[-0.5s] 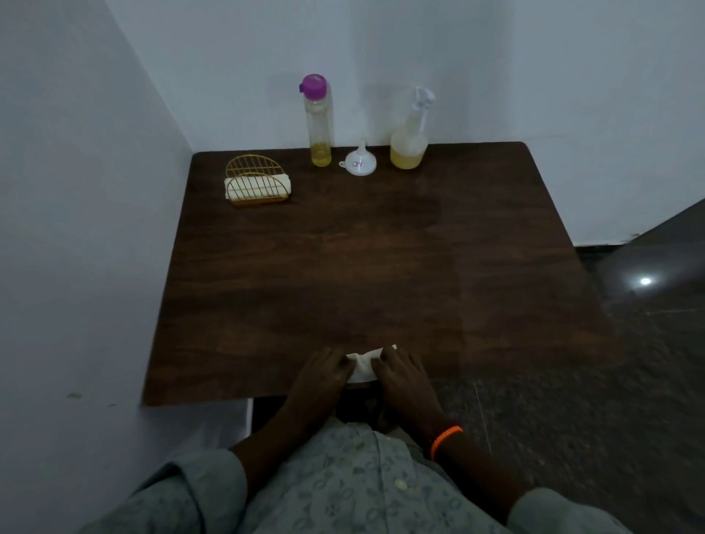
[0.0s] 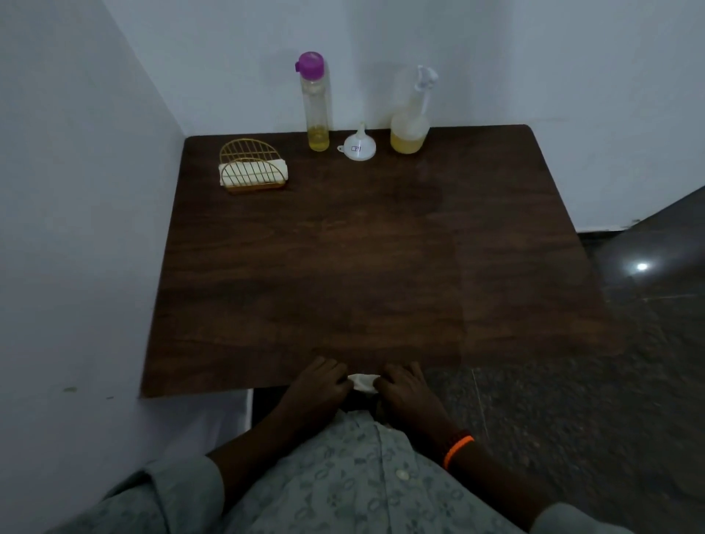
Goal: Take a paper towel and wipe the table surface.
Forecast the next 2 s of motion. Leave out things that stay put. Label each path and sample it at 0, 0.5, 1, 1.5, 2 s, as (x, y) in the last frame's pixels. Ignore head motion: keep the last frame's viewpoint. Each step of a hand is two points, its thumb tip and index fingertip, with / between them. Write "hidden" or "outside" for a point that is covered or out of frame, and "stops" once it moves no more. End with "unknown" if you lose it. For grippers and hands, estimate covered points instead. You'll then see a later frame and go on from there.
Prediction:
white paper towel: (365, 382) (401, 340) (510, 300) (623, 245) (573, 216)
left hand: (341, 399)/(341, 398) (381, 326)/(384, 320) (509, 287)/(506, 288) (615, 245)/(611, 247) (568, 216)/(573, 211)
right hand: (377, 425)/(386, 406) (415, 347)/(416, 346) (514, 303)/(512, 307) (626, 245)/(629, 237) (577, 223)/(570, 218)

